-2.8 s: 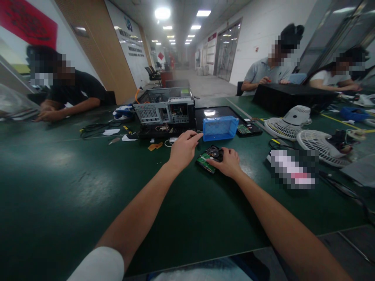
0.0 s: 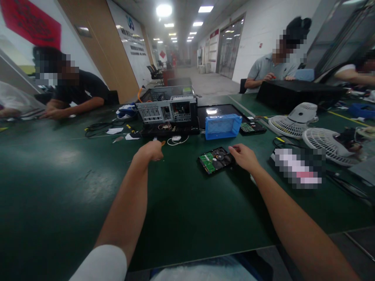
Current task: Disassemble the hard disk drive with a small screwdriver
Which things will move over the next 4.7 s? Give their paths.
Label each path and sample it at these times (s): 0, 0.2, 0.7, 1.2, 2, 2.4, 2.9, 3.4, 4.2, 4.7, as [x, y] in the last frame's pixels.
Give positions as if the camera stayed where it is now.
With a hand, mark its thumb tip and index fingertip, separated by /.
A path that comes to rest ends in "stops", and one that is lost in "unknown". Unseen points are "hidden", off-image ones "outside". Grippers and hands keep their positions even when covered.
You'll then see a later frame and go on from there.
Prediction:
small dark screwdriver: hidden [177, 151] [200, 155] [200, 154] [199, 153] [201, 154] [195, 150] [196, 137] stops
left hand: [161, 157]/[161, 156] [176, 156]/[178, 156] [204, 158]/[204, 158] [205, 159]/[206, 160] [201, 155]/[202, 153] [206, 157]/[203, 154] [201, 151]/[200, 147] [201, 141]/[201, 133] stops
right hand: [230, 148]/[232, 148] [228, 149]/[230, 149] [226, 151]/[227, 153] [226, 151]/[227, 153] [222, 155]/[221, 147] [219, 174]/[213, 156] [215, 171]/[211, 157] stops

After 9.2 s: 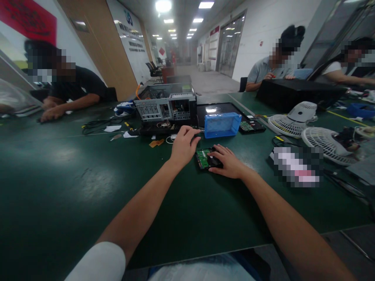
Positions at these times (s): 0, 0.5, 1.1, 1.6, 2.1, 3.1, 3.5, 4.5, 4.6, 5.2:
left hand: [197, 138]/[200, 131] [204, 143]/[202, 133] [199, 139]/[200, 133] [200, 139]/[203, 133] [201, 139]/[205, 133] [200, 138]/[203, 133] [199, 138]/[202, 133] [201, 138]/[207, 134] [200, 137]/[206, 134] [199, 135]/[198, 135]

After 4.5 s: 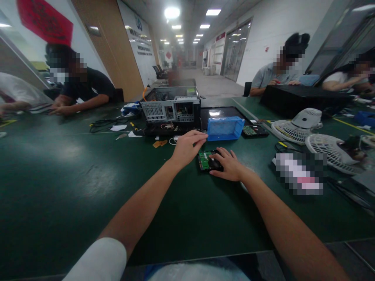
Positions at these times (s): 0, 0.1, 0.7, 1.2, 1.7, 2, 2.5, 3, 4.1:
left hand: [205, 140]/[211, 136] [204, 139]/[209, 136] [202, 137]/[201, 137] [203, 137]/[204, 135] [202, 139]/[202, 135] [202, 140]/[203, 135] [203, 140]/[202, 137] [204, 139]/[204, 136] [202, 140]/[205, 139]

